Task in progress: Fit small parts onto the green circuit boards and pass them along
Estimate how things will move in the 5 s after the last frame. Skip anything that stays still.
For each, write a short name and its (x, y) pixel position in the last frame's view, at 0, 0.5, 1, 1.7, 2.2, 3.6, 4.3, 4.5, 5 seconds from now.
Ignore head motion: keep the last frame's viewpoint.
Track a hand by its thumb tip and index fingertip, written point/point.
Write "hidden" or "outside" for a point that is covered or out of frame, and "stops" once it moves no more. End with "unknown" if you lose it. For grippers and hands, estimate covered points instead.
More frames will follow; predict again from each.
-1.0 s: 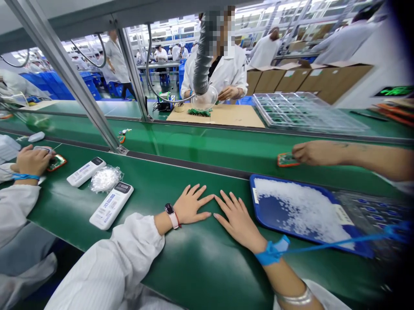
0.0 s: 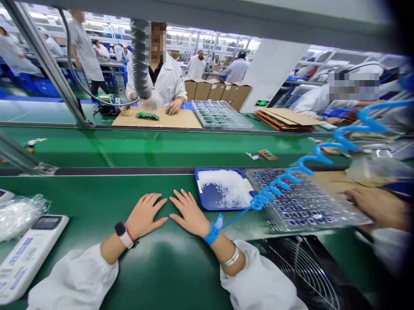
left hand: (165, 217)/(166, 200) (163, 211)/(163, 198) (162, 209)/(158, 207) (164, 214)/(159, 214) (158, 205)/(148, 220) (166, 222)/(152, 233) (166, 220)/(154, 230) (168, 228)/(156, 238) (169, 248)/(158, 253)
right hand: (169, 215)/(168, 199) (174, 208)/(173, 204) (172, 207)/(178, 212) (171, 216)/(179, 221) (172, 214)/(180, 222) (172, 214)/(182, 223) (170, 222)/(183, 229) (166, 241)/(181, 245) (163, 256)/(179, 256)

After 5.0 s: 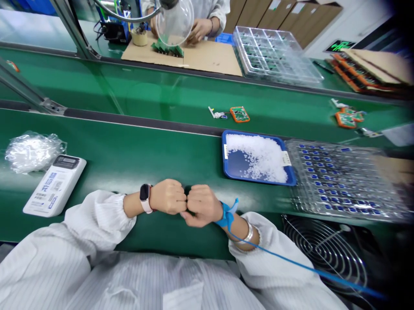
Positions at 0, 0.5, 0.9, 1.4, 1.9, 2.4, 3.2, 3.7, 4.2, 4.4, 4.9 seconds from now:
green circuit board in orange frame: (239, 115) (239, 115) (231, 106) (221, 116) (204, 164) (195, 177) (192, 180) (199, 175) (195, 180) stops
left hand: (189, 207)/(175, 207) (189, 146)/(173, 157) (226, 119)/(219, 113) (209, 111)/(205, 112) (190, 155)/(190, 152) (193, 175)/(191, 168) (191, 169)/(188, 170) (198, 187)/(193, 169) (195, 184)/(194, 171) (196, 171)/(196, 172) (194, 173)/(194, 175)
right hand: (181, 211)/(196, 213) (198, 169)/(211, 178) (200, 166)/(211, 172) (238, 151)/(242, 155) (230, 152)/(228, 157) (207, 165)/(206, 170) (197, 169)/(196, 175) (229, 155)/(227, 158) (232, 157)/(231, 161) (209, 167)/(208, 171) (198, 173)/(198, 177)

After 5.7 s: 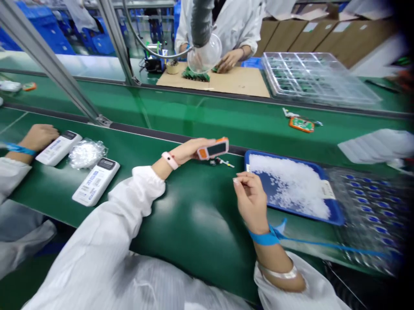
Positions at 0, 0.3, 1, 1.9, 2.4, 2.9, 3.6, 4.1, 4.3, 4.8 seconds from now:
green circuit board in orange frame: (213, 149) (197, 113) (163, 112) stops
green circuit board in orange frame: (301, 125) (301, 125) (301, 125) (301, 125) (301, 125) (301, 125) (242, 109) (235, 107) (233, 110) (232, 95)
left hand: (218, 139)/(220, 148) (210, 120)/(205, 108) (231, 169)/(234, 166) (228, 189)/(231, 182) (229, 192)/(235, 182) (231, 193)/(237, 183) (245, 119)/(240, 108) (235, 114)/(228, 102) (230, 117)/(224, 105) (232, 101)/(221, 97)
right hand: (236, 181)/(234, 182) (230, 181)/(230, 182) (223, 183)/(223, 184) (225, 184)/(226, 182) (225, 183)/(224, 187) (229, 183)/(226, 188) (289, 170)/(280, 175) (279, 172)/(276, 175) (279, 172)/(277, 175) (286, 171)/(279, 172)

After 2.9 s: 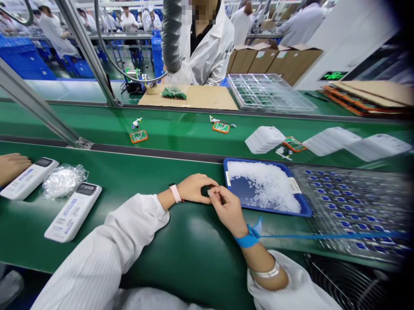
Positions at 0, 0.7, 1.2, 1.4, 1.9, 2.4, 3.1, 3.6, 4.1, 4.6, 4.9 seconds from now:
green circuit board in orange frame: (221, 127) (219, 120) (213, 121) (211, 123) (207, 111) (205, 143) (216, 200) (219, 206) (214, 203) (211, 205) (203, 208)
left hand: (214, 202)/(219, 191) (219, 131)/(214, 121) (210, 127)/(203, 117) (207, 130)/(200, 120) (205, 117)/(196, 114) (197, 147)/(190, 136) (194, 204)/(195, 185) (192, 205)/(196, 188) (197, 207)/(197, 188) (197, 208)/(198, 191) (200, 193)/(200, 187)
right hand: (211, 192)/(209, 198) (257, 174)/(252, 179) (251, 176)/(249, 179) (251, 177)/(250, 180) (256, 175)/(251, 176) (257, 180)/(255, 182) (256, 185)/(251, 188) (255, 184)/(251, 186) (255, 185)/(251, 187) (254, 186)/(252, 189) (224, 186)/(222, 189)

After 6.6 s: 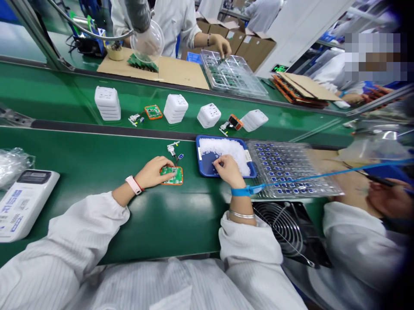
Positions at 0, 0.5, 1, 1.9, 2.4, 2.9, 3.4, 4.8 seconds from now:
green circuit board in orange frame: (172, 176) (171, 175) (170, 178) (143, 134) (70, 62) (53, 79) stops
green circuit board in orange frame: (153, 112) (153, 112) (153, 112) (153, 112) (153, 112) (89, 83) (69, 70) (174, 181)
left hand: (175, 174)/(174, 168) (175, 172)/(174, 168) (174, 169)/(174, 171) (153, 141)/(150, 132) (104, 98)/(91, 89) (113, 112)/(101, 97) (100, 112)/(91, 94) (178, 182)/(177, 172)
right hand: (215, 163)/(215, 166) (212, 160)/(212, 164) (176, 169)/(177, 172) (185, 161)/(183, 165) (181, 161)/(181, 168) (179, 164)/(180, 170) (179, 163)/(180, 170) (197, 165)/(196, 169)

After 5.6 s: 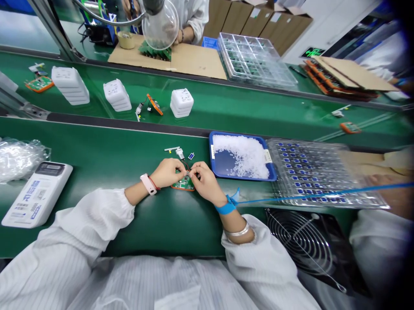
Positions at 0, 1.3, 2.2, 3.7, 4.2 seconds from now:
green circuit board in orange frame: (183, 183) (182, 180) (183, 182) (156, 107) (156, 107)
green circuit board in orange frame: (155, 104) (155, 104) (155, 104) hidden (131, 53)
right hand: (191, 173)/(191, 178) (217, 159)/(216, 164) (191, 173)/(191, 178) (206, 161)/(205, 163) unknown

